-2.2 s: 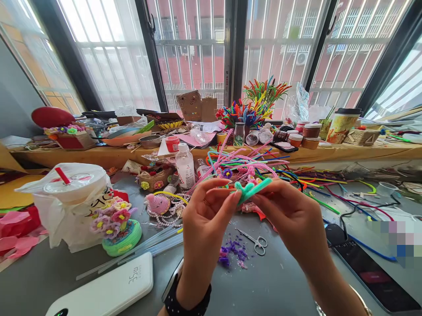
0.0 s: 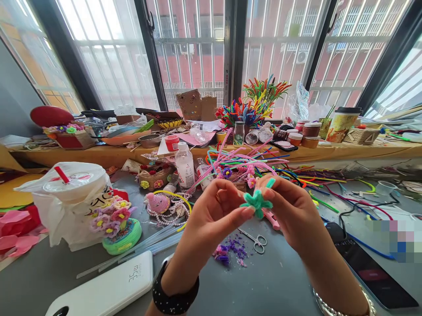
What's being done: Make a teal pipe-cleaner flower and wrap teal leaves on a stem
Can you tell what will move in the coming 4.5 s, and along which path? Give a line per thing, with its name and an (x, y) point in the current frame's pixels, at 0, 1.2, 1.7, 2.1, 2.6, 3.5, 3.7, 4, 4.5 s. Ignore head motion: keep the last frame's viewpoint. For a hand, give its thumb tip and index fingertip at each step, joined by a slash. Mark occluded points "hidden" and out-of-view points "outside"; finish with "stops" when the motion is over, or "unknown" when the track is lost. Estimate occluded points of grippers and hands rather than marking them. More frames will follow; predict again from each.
teal pipe-cleaner flower: (257, 204) (257, 206) (254, 203) (251, 243) (255, 199) (245, 193) (247, 193) (244, 193) (242, 195)
left hand: (256, 211)/(238, 199) (255, 208)/(233, 201) (252, 206)/(234, 189) (251, 226)/(235, 200) (252, 206)/(244, 189) (249, 201)/(242, 190) (250, 201)/(243, 191) (248, 198)/(238, 188) (246, 199)/(214, 200)
right hand: (262, 192)/(263, 198) (257, 197)/(259, 203) (255, 194)/(256, 202) (254, 226)/(258, 231) (266, 206)/(266, 205) (257, 199)/(253, 202) (263, 194)/(261, 196) (260, 198)/(261, 200) (257, 203)/(257, 203)

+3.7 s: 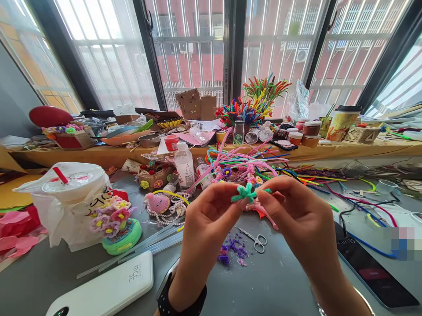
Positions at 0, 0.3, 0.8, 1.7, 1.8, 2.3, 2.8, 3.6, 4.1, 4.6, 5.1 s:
teal pipe-cleaner flower: (246, 192) (243, 193) (241, 194) (248, 210) (247, 208) (242, 198) (238, 193) (222, 204) (219, 203) (220, 204) (224, 205)
large black-handled scissors: (315, 283) (315, 283) (315, 283) (315, 283) (315, 283) (315, 283) (315, 283) (317, 270) (302, 274) (284, 279) (260, 254)
left hand: (249, 201)/(242, 190) (247, 198)/(237, 188) (245, 199)/(213, 200) (251, 216)/(248, 208) (248, 218)/(248, 202) (242, 196)/(242, 197) (246, 199)/(242, 197) (225, 210)/(224, 206) (221, 210)/(220, 207) (221, 210)/(221, 209) (224, 213)/(224, 212)
right hand: (262, 193)/(261, 196) (259, 198)/(260, 200) (256, 203)/(257, 203) (259, 197)/(261, 209) (262, 197)/(264, 205) (254, 198)/(247, 196) (255, 190)/(256, 190) (328, 292)/(330, 294) unknown

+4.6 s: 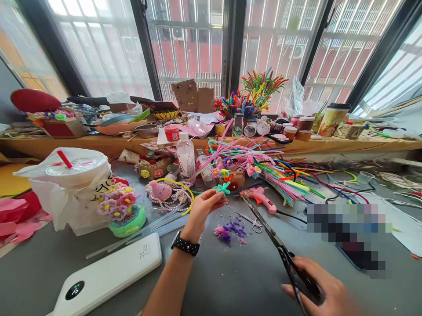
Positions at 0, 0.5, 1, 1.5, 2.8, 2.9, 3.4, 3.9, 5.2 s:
teal pipe-cleaner flower: (224, 189) (227, 189) (229, 192) (230, 192) (233, 194) (233, 195) (233, 195) (229, 193) (246, 208)
large black-handled scissors: (280, 248) (260, 229) (261, 228) (258, 225) (256, 225) (255, 225) (255, 225) (270, 222) (313, 248)
left hand: (225, 193)/(224, 193) (228, 196)/(227, 196) (230, 198)/(230, 200) (231, 198)/(231, 200) (233, 201)/(234, 202) (233, 201)/(234, 202) (233, 201)/(234, 201) (231, 197)/(231, 198) (248, 205)/(246, 212)
right hand: (284, 279)/(287, 264) (266, 261)/(271, 247) (270, 257)/(271, 242) (264, 252)/(266, 236) (262, 250)/(263, 234) (261, 250)/(262, 235) (264, 248)/(265, 243) (278, 241)/(274, 240) (252, 205)/(248, 207)

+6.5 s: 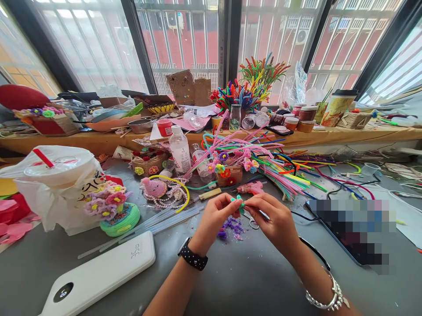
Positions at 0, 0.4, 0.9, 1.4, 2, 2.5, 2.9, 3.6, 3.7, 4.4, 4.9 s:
teal pipe-cleaner flower: (239, 204) (240, 207) (239, 209) (242, 210) (244, 210) (247, 212) (246, 208) (248, 210) (248, 210) (243, 203) (239, 202)
left hand: (242, 201)/(238, 209) (244, 207)/(242, 211) (244, 211)/(242, 218) (247, 213)/(244, 222) (247, 213)/(244, 222) (252, 218)/(248, 223) (249, 214)/(245, 218) (252, 215)/(250, 218) (252, 213)/(251, 211) (240, 200)/(238, 195) (241, 202)/(237, 196)
right hand: (249, 208)/(244, 209) (247, 209)/(244, 211) (247, 209)/(241, 210) (253, 213)/(244, 212) (261, 203)/(254, 212) (249, 206)/(256, 220) (255, 199)/(253, 217) (255, 205)/(257, 217) (258, 207)/(257, 217) (250, 204)/(248, 214) (248, 208)/(247, 210)

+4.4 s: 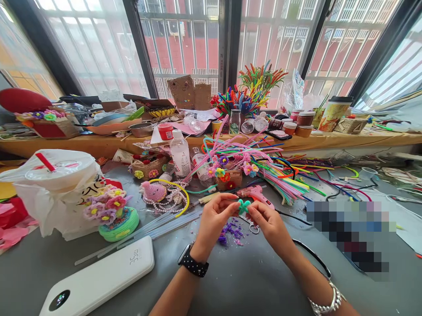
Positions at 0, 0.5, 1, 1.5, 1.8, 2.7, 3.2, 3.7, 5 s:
left hand: (240, 204)/(238, 199) (241, 207)/(237, 200) (241, 208)/(225, 200) (242, 207)/(223, 203) (243, 207)/(224, 204) (243, 207)/(242, 205) (247, 208)/(246, 212) (249, 211)/(245, 218) (250, 212)/(248, 207)

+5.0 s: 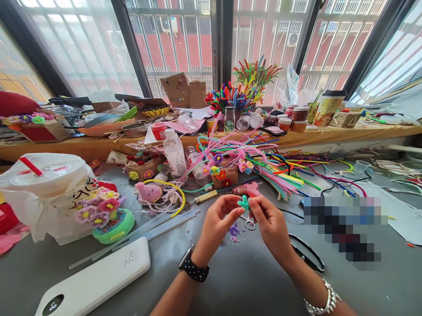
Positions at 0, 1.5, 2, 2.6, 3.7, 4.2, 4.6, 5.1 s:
teal pipe-cleaner flower: (244, 204) (238, 216) (238, 219) (240, 217) (242, 213) (241, 214) (240, 213) (237, 210)
left hand: (243, 210)/(242, 204) (243, 219)/(238, 222) (244, 222)/(237, 226) (244, 217)/(238, 224) (246, 215)/(241, 219) (246, 215)/(241, 220) (245, 215)/(239, 217) (245, 218)/(237, 207)
right hand: (250, 204)/(246, 213) (240, 211)/(244, 221) (238, 211)/(244, 222) (241, 207)/(244, 216) (245, 205)/(245, 210) stops

